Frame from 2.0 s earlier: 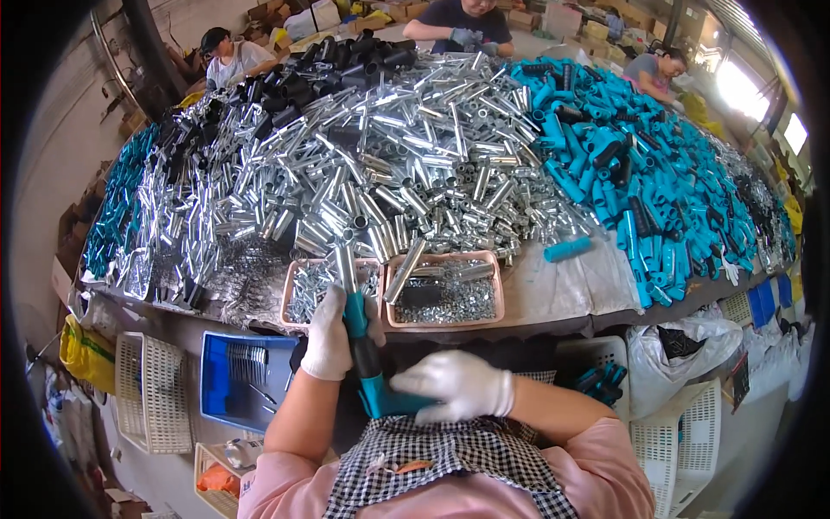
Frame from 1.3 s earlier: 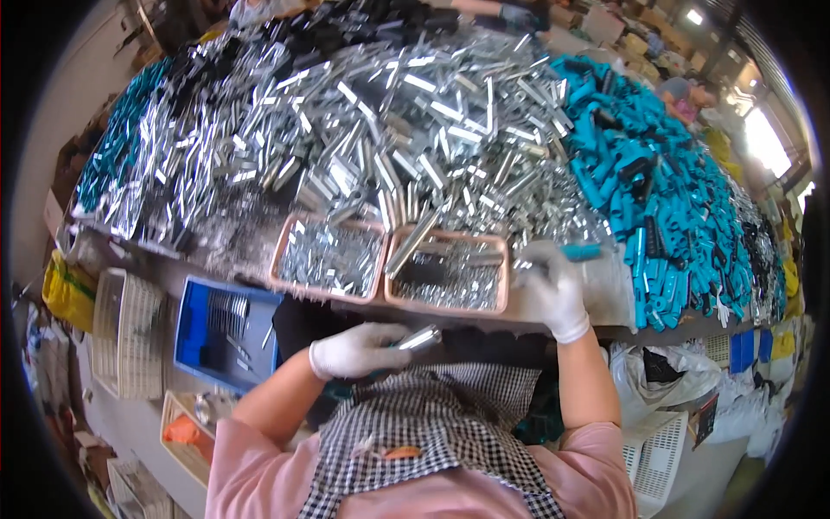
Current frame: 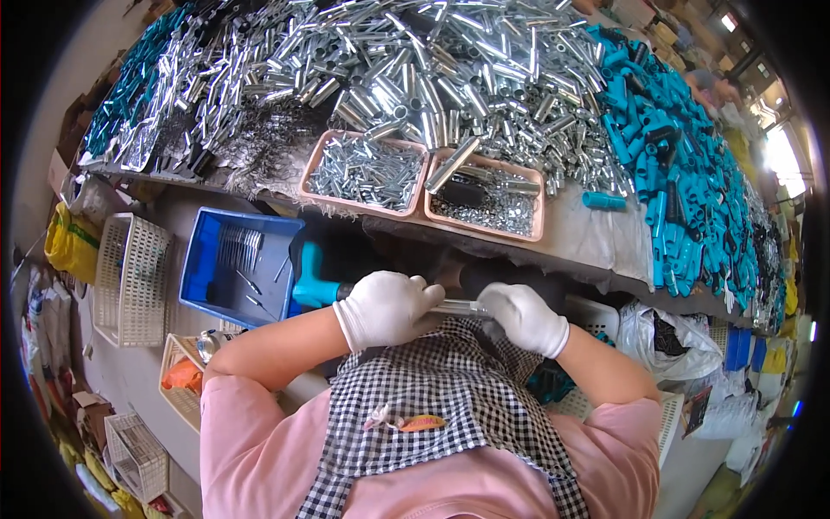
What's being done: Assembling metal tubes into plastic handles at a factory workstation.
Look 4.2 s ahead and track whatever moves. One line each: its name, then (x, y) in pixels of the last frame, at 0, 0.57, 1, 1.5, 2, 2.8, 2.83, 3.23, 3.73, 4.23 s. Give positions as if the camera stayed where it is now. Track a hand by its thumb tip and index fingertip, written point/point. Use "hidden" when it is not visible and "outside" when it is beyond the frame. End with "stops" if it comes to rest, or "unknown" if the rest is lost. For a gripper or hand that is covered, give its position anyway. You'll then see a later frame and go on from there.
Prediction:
teal and black pistol-grip handle with metal tube: (353, 296) (354, 341) (342, 294) (345, 308) (348, 312) (354, 319) (351, 316) (357, 324) (343, 291) (344, 303)
small metal end fitting: (482, 308) (460, 328) (463, 311) (484, 309) (472, 310) (469, 319) (474, 318) (462, 319) (469, 322) hidden
left hand: (434, 323)/(425, 300) (423, 335)/(424, 355) (419, 323)/(406, 304) (429, 330)/(417, 309) (427, 331)/(415, 313) (428, 337)/(416, 325) (428, 335)/(415, 319) (428, 334)/(420, 328) (421, 325)/(413, 305) (416, 332)/(403, 316)
right hand: (477, 302)/(482, 317) (472, 326)/(461, 313) (455, 312)/(459, 318) (468, 317)/(469, 294) (462, 327)/(464, 302) (463, 331)/(464, 310) (461, 327)/(464, 314) (457, 340)/(468, 311) (456, 299)/(459, 323) (445, 333)/(464, 317)

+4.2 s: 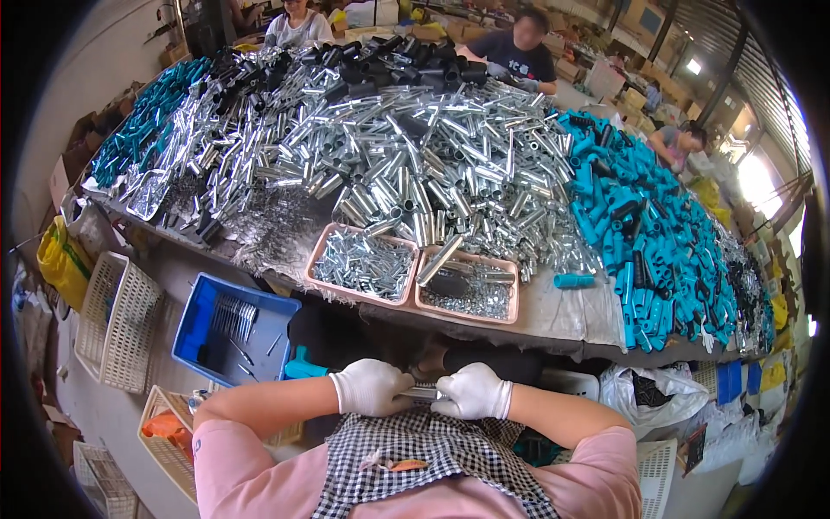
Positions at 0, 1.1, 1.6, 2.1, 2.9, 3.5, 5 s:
teal and black pistol-grip handle with metal tube: (342, 381) (452, 387) hidden hidden hidden hidden (601, 420)
left hand: (408, 407)/(396, 394) (454, 334)/(466, 334) (465, 353)/(475, 356) (462, 358)/(472, 363) (417, 386)/(415, 389) (416, 386)/(415, 387) (467, 390)/(474, 380)
right hand: (434, 408)/(451, 394) (445, 382)/(442, 380) (467, 406)/(462, 408) (416, 374)/(416, 380) (405, 372)/(403, 375) (401, 375)/(399, 380) (613, 452)/(620, 430)

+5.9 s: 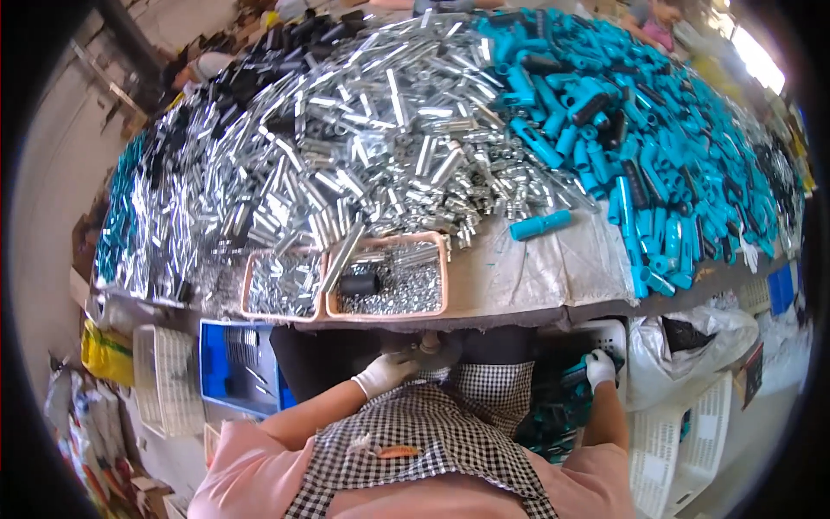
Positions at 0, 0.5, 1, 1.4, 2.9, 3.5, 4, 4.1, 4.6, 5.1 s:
slotted metal tube: hidden hidden hidden hidden (454, 318) (381, 340) (369, 377) (368, 379) (377, 376) (379, 363)
small metal insert: hidden hidden hidden hidden (284, 263) (316, 331) (357, 375) (355, 377) hidden hidden
left hand: (407, 376)/(413, 370) (407, 363)/(410, 358) (338, 231)/(331, 214) (382, 162)/(394, 137) (320, 294)/(311, 267) (320, 349)/(322, 321) (370, 393)/(363, 375) (362, 388)/(359, 381) (369, 393)/(375, 372) (293, 339)/(290, 339)
right hand: (585, 354)/(590, 353) (603, 356)/(608, 359) (445, 226)/(441, 197) (414, 119)/(415, 114) (439, 297)/(428, 305) (393, 352)/(387, 336) (381, 380)/(351, 353) (378, 383)/(350, 362) (381, 380)/(355, 358) (380, 376)/(385, 360)

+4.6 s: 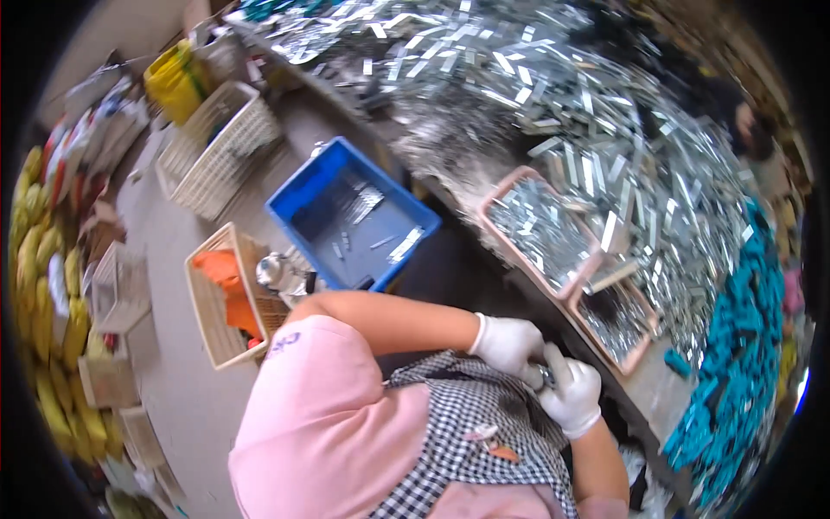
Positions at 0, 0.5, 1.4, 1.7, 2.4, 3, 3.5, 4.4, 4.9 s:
slotted metal tube: (545, 376) (530, 356) (531, 358) (541, 370) (558, 391) (563, 389) (566, 391) (621, 412) (623, 420)
thin metal plunger rod: hidden hidden (373, 200) (464, 266) (532, 330) (541, 340) (549, 351) (628, 390) (631, 400)
left hand: (529, 385)/(534, 366) (407, 238)/(400, 233) (374, 211)/(371, 211) (463, 248)/(460, 233) (534, 309)/(531, 297) (541, 319)/(544, 330) (549, 336)/(549, 345) (649, 387)/(642, 381) (675, 363)/(688, 354)
right hand: (541, 380)/(546, 350) (527, 369)/(534, 357) (522, 375)/(534, 355) (534, 384)/(546, 369) (551, 399)/(568, 389) (556, 397)/(576, 391) (558, 398)/(579, 392) (611, 415)/(625, 410) (612, 429)/(624, 423)

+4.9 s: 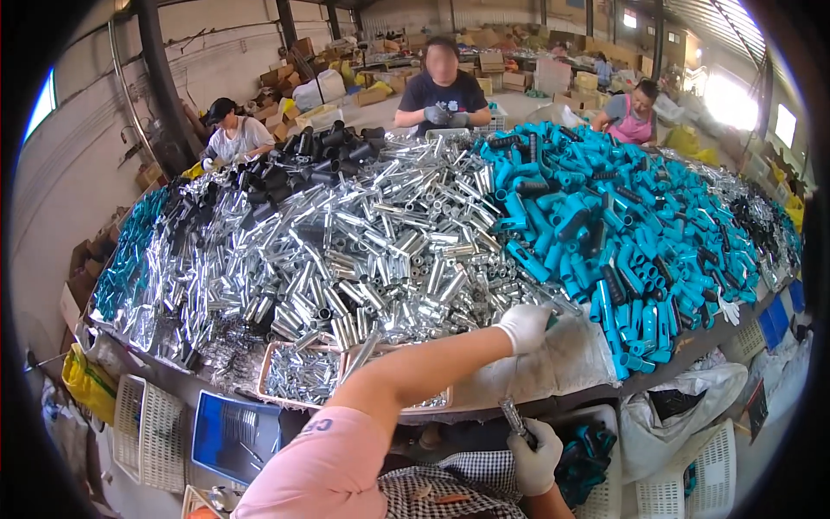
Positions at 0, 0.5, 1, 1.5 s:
slotted metal tube: (517, 423) (435, 437) (380, 462) (393, 434)
teal plastic sleeve: (550, 320) (374, 410) (359, 459) (383, 429)
left hand: (537, 329)/(544, 308) (359, 403)/(357, 391) (341, 439)/(353, 449) (338, 377)/(336, 373)
right hand: (513, 439)/(522, 423) (428, 451)/(436, 434) (362, 478)/(374, 451) (386, 449)/(392, 438)

